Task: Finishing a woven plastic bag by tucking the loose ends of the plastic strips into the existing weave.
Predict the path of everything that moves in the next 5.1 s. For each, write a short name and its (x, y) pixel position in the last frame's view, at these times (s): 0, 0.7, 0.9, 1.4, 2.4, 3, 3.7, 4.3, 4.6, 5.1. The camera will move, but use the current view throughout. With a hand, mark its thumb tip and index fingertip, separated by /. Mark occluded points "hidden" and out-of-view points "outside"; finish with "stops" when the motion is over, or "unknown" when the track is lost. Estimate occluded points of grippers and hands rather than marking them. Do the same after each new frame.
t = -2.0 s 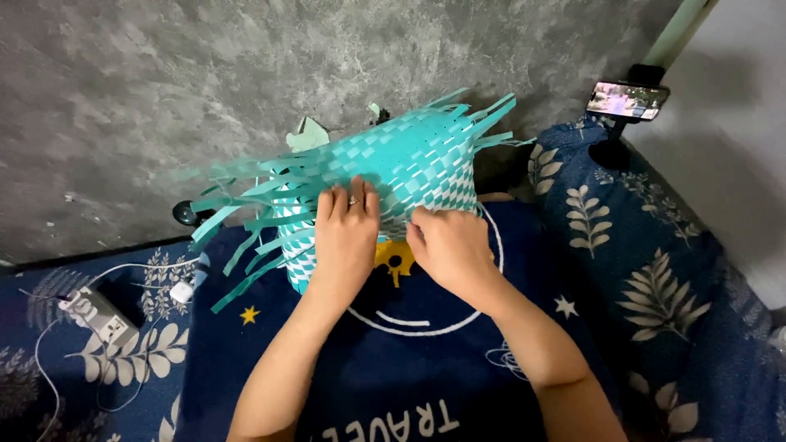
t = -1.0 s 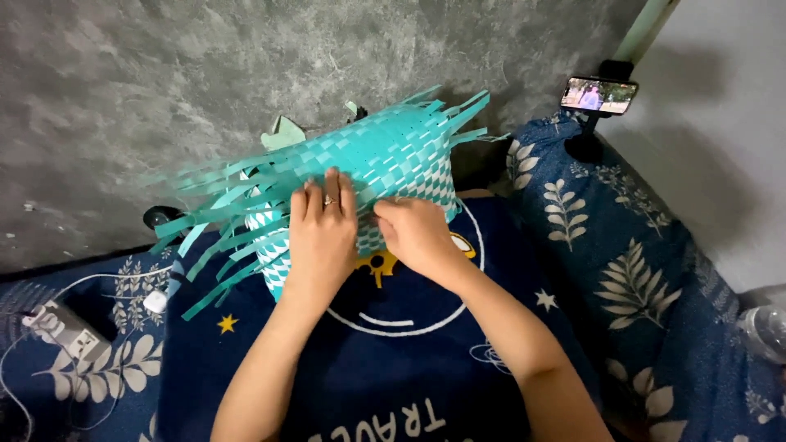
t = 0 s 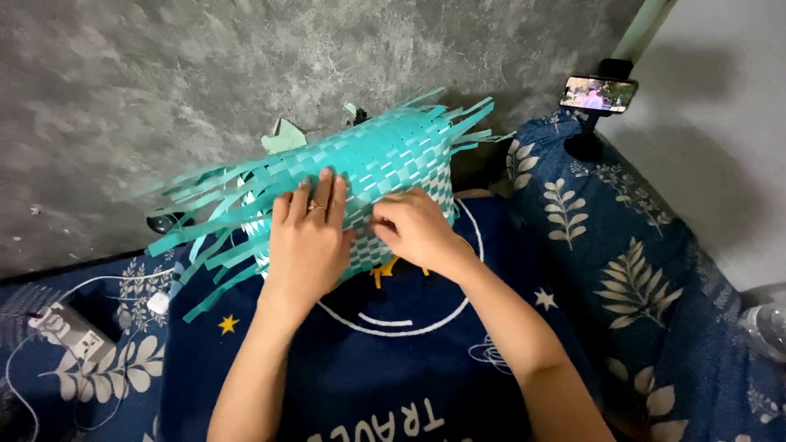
teal and white woven plastic bag: (349, 194) (351, 199) (352, 200) (349, 201) (333, 219) (341, 215) (337, 221) (339, 219) (339, 213) (343, 209)
thin teal plastic strip: hidden hidden hidden hidden hidden hidden (203, 378) (206, 377) (214, 365) (209, 365)
left hand: (348, 233)/(342, 180) (346, 235)/(345, 184) (348, 237)/(346, 185) (333, 237)/(326, 220) (180, 298)/(177, 311) (300, 291)/(287, 266) (301, 262)/(291, 257) (294, 255)/(299, 260) (290, 248)/(301, 261) (296, 247)/(300, 271)
right hand: (377, 222)/(379, 231) (393, 220)/(395, 226) (377, 221)/(386, 234) (399, 207)/(395, 208) (360, 206)/(364, 172) (360, 208)/(367, 176) (357, 210)/(365, 179) (356, 210)/(366, 180) (355, 215)/(362, 187) (357, 229)/(359, 241)

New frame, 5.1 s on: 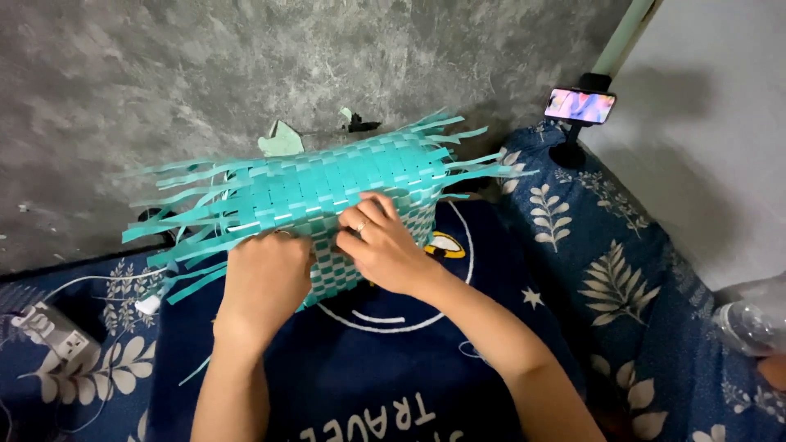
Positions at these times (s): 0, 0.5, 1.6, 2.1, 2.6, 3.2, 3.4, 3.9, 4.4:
teal and white woven plastic bag: (334, 215) (333, 215) (337, 199) (334, 201) (331, 195) (327, 201) stops
left hand: (287, 252)/(290, 276) (293, 251)/(293, 270) (315, 212)/(310, 215) (301, 227)/(289, 224) (311, 215)/(292, 214) (305, 225)/(289, 225) (305, 229)/(291, 226) stops
right hand: (347, 235)/(350, 247) (345, 235)/(353, 254) (352, 215)/(352, 199) (335, 219)/(337, 200) (335, 195)/(337, 169) (333, 219)/(335, 210) (328, 215)/(332, 213) stops

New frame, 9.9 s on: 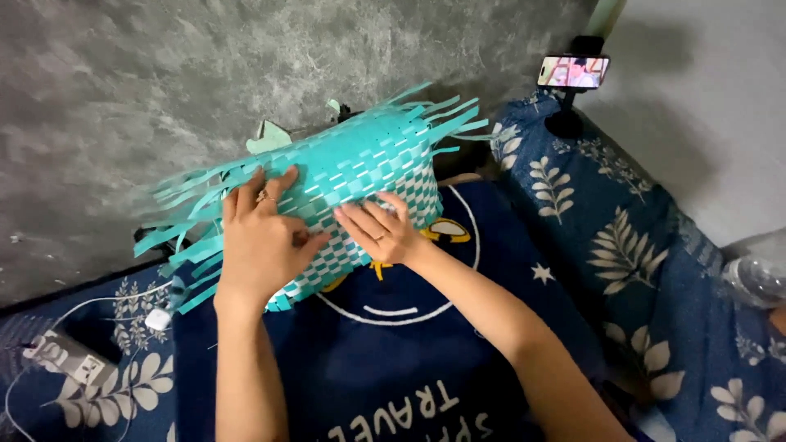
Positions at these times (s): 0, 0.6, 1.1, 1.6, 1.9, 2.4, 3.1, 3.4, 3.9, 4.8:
teal and white woven plastic bag: (334, 201) (318, 211) (323, 213) (335, 208) (334, 207) (333, 207) (333, 212) (330, 214) (334, 208) (339, 210)
left hand: (328, 235)/(303, 242) (309, 240)/(302, 242) (308, 233)/(314, 236) (321, 228)/(315, 232) (333, 229)/(314, 235) (324, 229)/(314, 238) (330, 242)/(314, 243) (331, 247)/(319, 244) (325, 234)/(314, 238) (332, 245)/(322, 241)
right hand: (354, 214)/(333, 216) (329, 208)/(324, 180) (338, 193)/(342, 176) (347, 213)/(348, 222) (341, 216)/(352, 222) (344, 223)/(347, 219) (350, 234)/(357, 236) (356, 257)/(373, 253) (578, 156)/(565, 147) (353, 229)/(349, 228)

